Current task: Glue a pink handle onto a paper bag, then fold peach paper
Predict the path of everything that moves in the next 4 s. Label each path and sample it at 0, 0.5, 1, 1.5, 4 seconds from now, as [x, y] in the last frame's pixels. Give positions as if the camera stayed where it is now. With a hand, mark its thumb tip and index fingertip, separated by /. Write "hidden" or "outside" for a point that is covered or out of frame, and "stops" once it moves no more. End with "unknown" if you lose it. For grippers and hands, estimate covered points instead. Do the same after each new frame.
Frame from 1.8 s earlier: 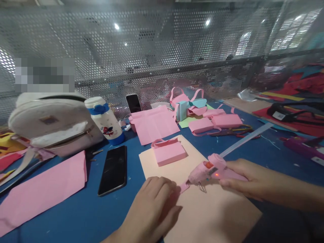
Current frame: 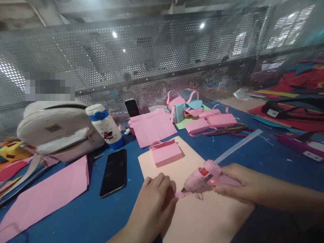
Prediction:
pink hot glue gun: [208, 175] [208, 176] [210, 175] [216, 149] [245, 141]
narrow pink paper strip: [181, 194] [181, 195] [182, 191] [186, 183] [182, 179]
left hand: [173, 197]/[174, 197] [172, 197]/[177, 197] [172, 190]/[176, 196] [174, 184]/[174, 193] [172, 185]/[173, 194]
right hand: [213, 187]/[201, 177] [215, 190]/[204, 181] [215, 185]/[205, 179] [222, 162]/[228, 172] unknown

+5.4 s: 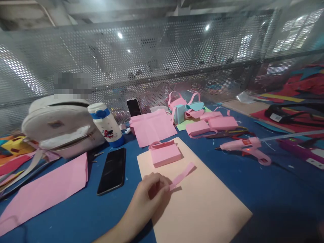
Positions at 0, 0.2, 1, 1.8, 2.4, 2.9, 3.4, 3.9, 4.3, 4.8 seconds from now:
narrow pink paper strip: [181, 178] [181, 177] [177, 171] [178, 176] [180, 180] [180, 183] stops
left hand: [168, 185]/[168, 192] [169, 185]/[171, 192] [171, 171]/[169, 182] [170, 174]/[169, 184] [173, 177]/[172, 186] [175, 178]/[173, 187] [176, 177]/[174, 188] [177, 178]/[175, 188] stops

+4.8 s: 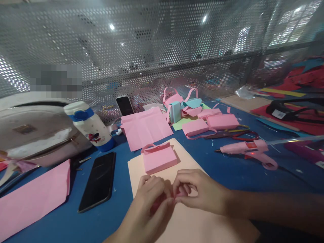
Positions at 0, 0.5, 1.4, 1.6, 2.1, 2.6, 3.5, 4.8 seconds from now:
left hand: [172, 195]/[169, 206] [172, 195]/[170, 206] [171, 200]/[174, 210] [171, 200]/[173, 211] [172, 198]/[171, 208] [166, 189]/[167, 203] [173, 195]/[169, 203] [181, 214]/[177, 203]
right hand: [177, 200]/[177, 198] [175, 205]/[176, 197] [177, 209]/[180, 203] [177, 210]/[180, 203] [175, 205]/[178, 198] [175, 193]/[180, 193] [177, 198]/[181, 197] [182, 186]/[180, 186]

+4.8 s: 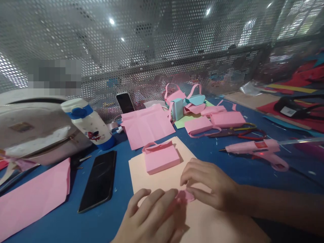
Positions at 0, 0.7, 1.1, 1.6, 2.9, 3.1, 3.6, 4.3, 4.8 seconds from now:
narrow pink paper strip: [183, 196] [183, 195] [183, 197] [183, 197] [179, 199] stops
left hand: [185, 218]/[181, 206] [184, 217]/[179, 199] [185, 219]/[178, 205] [183, 215]/[180, 206] [175, 197]/[178, 202] [176, 197]/[178, 203] [177, 199]/[180, 206] [178, 204]/[179, 208] [179, 205]/[178, 208]
right hand: [186, 188]/[183, 188] [188, 186]/[183, 190] [189, 185]/[183, 190] [189, 184]/[184, 190] [186, 210]/[186, 205] [184, 203]/[187, 204] stops

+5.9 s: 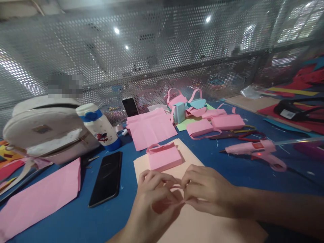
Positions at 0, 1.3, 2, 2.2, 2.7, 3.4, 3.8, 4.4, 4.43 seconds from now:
left hand: [181, 199]/[179, 205] [180, 201]/[181, 209] [182, 204]/[181, 213] [181, 204]/[180, 213] [182, 205]/[179, 215] [180, 199]/[182, 202] [180, 198]/[183, 200] [184, 202]/[180, 209] [183, 202]/[180, 210]
right hand: [186, 196]/[188, 200] [186, 201]/[187, 203] [186, 202]/[188, 203] [185, 201]/[188, 204] [185, 203]/[188, 204] [186, 199]/[187, 201] [186, 198]/[186, 200] [187, 202]/[188, 205] [187, 203]/[188, 205]

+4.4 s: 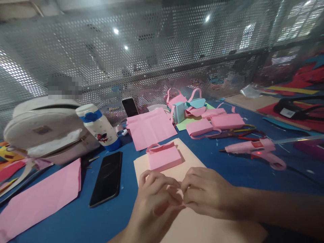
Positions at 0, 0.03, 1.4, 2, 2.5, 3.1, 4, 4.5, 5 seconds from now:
narrow pink paper strip: [181, 197] [181, 197] [177, 190] [178, 182] [178, 185] [179, 181] [183, 189] [183, 191] [182, 195]
left hand: [184, 201]/[179, 208] [183, 201]/[179, 209] [178, 192]/[178, 197] [173, 183]/[174, 186] [173, 186]/[171, 189] [170, 184]/[173, 181] [176, 190]/[180, 191] [179, 192]/[181, 191] [179, 194]/[182, 197]
right hand: [186, 201]/[188, 204] [187, 202]/[188, 204] [187, 186]/[187, 189] [185, 172]/[192, 180] [184, 187]/[192, 186] [187, 183]/[182, 180] [182, 191]/[184, 185] [185, 194]/[186, 184] [184, 200]/[183, 192]

